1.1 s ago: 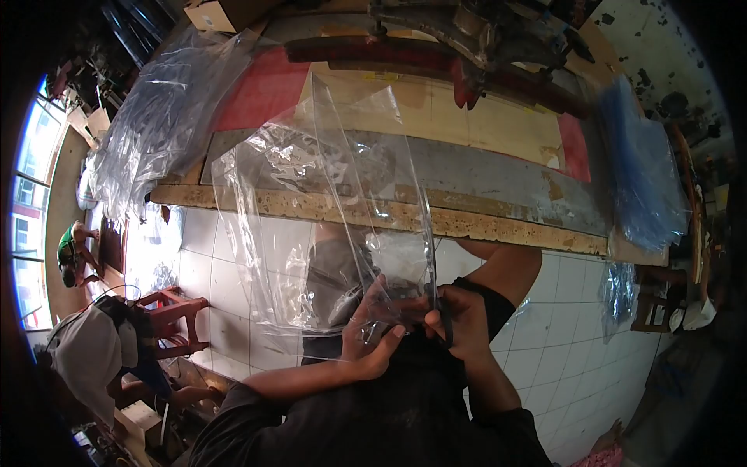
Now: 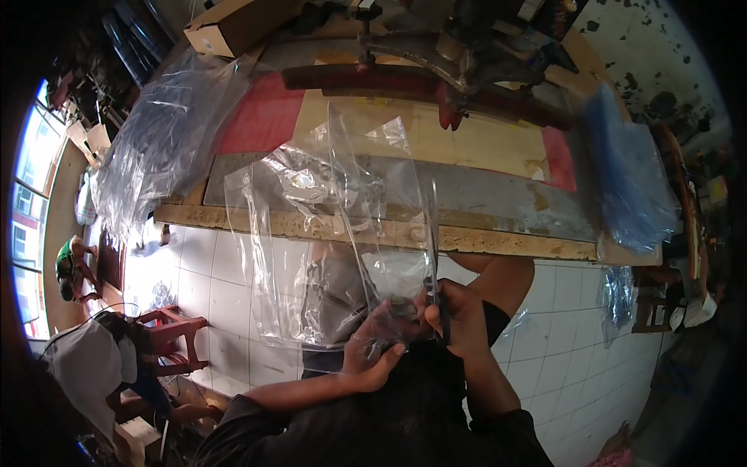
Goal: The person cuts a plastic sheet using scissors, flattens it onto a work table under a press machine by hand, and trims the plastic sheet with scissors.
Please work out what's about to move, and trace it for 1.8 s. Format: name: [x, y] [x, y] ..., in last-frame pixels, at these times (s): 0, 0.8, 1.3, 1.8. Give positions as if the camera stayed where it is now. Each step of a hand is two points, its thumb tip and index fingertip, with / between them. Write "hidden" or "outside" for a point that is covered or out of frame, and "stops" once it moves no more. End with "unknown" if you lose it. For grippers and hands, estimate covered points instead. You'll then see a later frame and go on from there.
clear plastic sheet: [333, 239] [357, 239] [381, 250] [392, 251]
black-handled scissors: [435, 284] [466, 261] [450, 257] [482, 260]
left hand: [400, 349]/[378, 301] [329, 384]/[368, 335] [357, 220]/[353, 199] [355, 185]/[349, 161]
right hand: [419, 311]/[421, 303] [446, 290]/[459, 275] [437, 290]/[449, 275] [482, 319]/[497, 258]

